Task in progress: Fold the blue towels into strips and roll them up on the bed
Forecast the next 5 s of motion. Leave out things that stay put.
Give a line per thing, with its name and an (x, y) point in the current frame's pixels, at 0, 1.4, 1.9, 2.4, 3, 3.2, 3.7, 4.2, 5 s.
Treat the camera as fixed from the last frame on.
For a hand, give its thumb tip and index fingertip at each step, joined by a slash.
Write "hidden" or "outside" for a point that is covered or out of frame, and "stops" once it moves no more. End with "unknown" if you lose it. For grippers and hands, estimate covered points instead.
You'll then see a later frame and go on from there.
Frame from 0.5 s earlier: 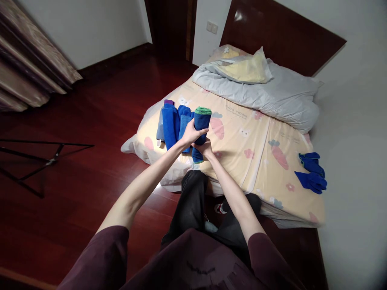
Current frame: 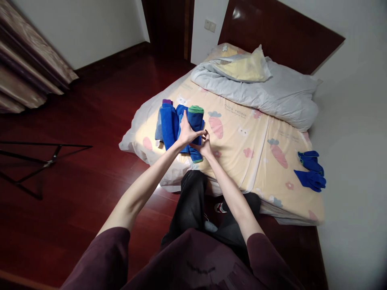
blue towel with white tag: (311, 180) (311, 180) (310, 179) (302, 182) (258, 198) (251, 208) (240, 231) (251, 237) (246, 219)
left hand: (204, 133)/(189, 111) (202, 183)/(203, 178) unknown
right hand: (189, 143)/(202, 130) (289, 186)/(290, 183) (301, 183)/(304, 180) (279, 182)/(276, 181) (234, 209)/(229, 210) (235, 217)/(231, 218) (250, 248)/(251, 238) (279, 243)/(287, 247) (322, 244)/(315, 239)

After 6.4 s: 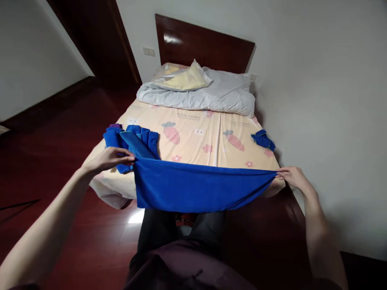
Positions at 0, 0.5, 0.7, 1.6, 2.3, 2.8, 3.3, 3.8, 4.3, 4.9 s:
blue towel with white tag: (200, 185) (213, 136) (210, 136) (207, 160) (207, 163) stops
left hand: (136, 159)/(133, 157) (158, 122)/(157, 123) (156, 133)/(156, 134) (163, 173)/(166, 174) (188, 163)/(189, 156) (187, 165)/(188, 158) (187, 164)/(188, 158) (205, 168)/(203, 160) (207, 160)/(206, 155) (177, 151)/(174, 145)
right hand: (273, 172)/(274, 173) (273, 145)/(271, 142) (262, 153)/(261, 151) (247, 178)/(244, 178) (195, 156)/(194, 150) (209, 161)/(207, 157) (242, 165)/(241, 161) stops

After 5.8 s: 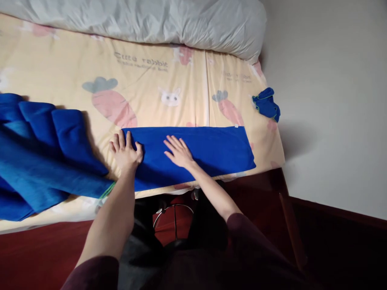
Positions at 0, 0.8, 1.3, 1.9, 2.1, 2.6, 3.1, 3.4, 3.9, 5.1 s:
left hand: (139, 143)/(129, 131) (139, 143)/(129, 131) (140, 142)/(130, 131) (141, 143)/(130, 131) (141, 144)/(130, 132) (145, 195)/(130, 183) (140, 219)/(132, 206) (141, 225)/(127, 214) (141, 226)/(127, 214) (199, 136)/(200, 129)
right hand: (166, 151)/(165, 141) (231, 133)/(234, 127) (239, 131)/(243, 125) (247, 153)/(251, 145) (247, 153)/(251, 146) (247, 169)/(252, 163) (210, 215)/(215, 201) (209, 216)/(203, 208) (206, 197)/(203, 190) (198, 185)/(196, 183)

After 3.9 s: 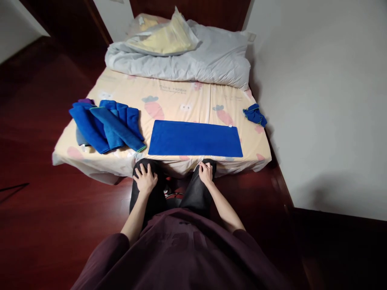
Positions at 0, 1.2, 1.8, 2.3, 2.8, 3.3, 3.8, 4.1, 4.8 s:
blue towel with white tag: (195, 139) (195, 139) (196, 142) (196, 142) (195, 141) (200, 140) (208, 132) (224, 100) (217, 107)
left hand: (155, 173)/(149, 164) (200, 129)/(202, 126) (201, 124)/(203, 124) (201, 124)/(203, 123) (202, 123)/(203, 122) (203, 119)/(204, 117) (206, 89)/(208, 87) (203, 34)/(202, 31) (186, 40)/(181, 25)
right hand: (200, 166)/(198, 162) (195, 158)/(194, 159) (198, 156)/(198, 156) (198, 155)/(198, 155) (199, 154)/(197, 155) (202, 155)/(200, 159) (236, 142)/(231, 142) (276, 103)/(275, 103) (272, 94)/(279, 94)

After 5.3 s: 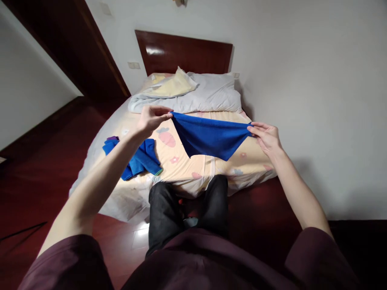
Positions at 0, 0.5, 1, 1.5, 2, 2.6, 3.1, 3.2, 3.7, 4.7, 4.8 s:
blue towel with white tag: (210, 135) (190, 154) (183, 121) (187, 157) (187, 158) (188, 161) (187, 162) (187, 162) (188, 161) (187, 162) (187, 158)
left hand: (175, 115)/(171, 111) (159, 132)/(157, 128) (160, 113)/(157, 109) (169, 173)/(169, 169) (169, 176)/(168, 175) (172, 170)/(169, 171) (172, 151)/(171, 151) (173, 149)/(171, 149) (171, 146)/(171, 147) (171, 144)/(170, 144) (172, 141)/(170, 142)
right hand: (246, 128)/(251, 124) (222, 130)/(227, 129) (210, 117)/(216, 117) (205, 170)/(209, 169) (204, 170)/(210, 170) (203, 165)/(210, 166) (199, 148)/(205, 149) (198, 145)/(203, 147) (197, 142)/(201, 144) (198, 143)/(199, 142) (196, 140)/(198, 139)

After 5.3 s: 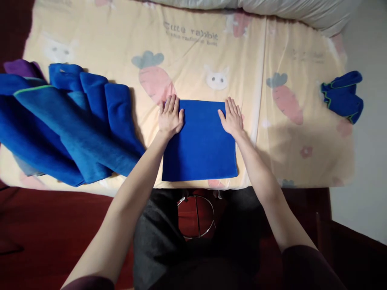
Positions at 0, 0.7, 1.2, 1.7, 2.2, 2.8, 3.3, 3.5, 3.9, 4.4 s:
left hand: (184, 109)/(178, 96) (180, 156)/(177, 139) (167, 189)/(167, 172) (167, 193)/(168, 179) (164, 187)/(169, 176) (163, 185)/(167, 172) (160, 188)/(165, 182) (159, 188)/(165, 180) (158, 184)/(167, 176) (157, 182)/(168, 172)
right hand: (218, 111)/(224, 99) (206, 139)/(210, 124) (235, 177)/(238, 163) (243, 185)/(242, 177) (238, 181)/(238, 171) (235, 181)/(233, 170) (230, 185)/(229, 179) (233, 184)/(229, 180) (234, 182)/(226, 177) (236, 179)/(228, 171)

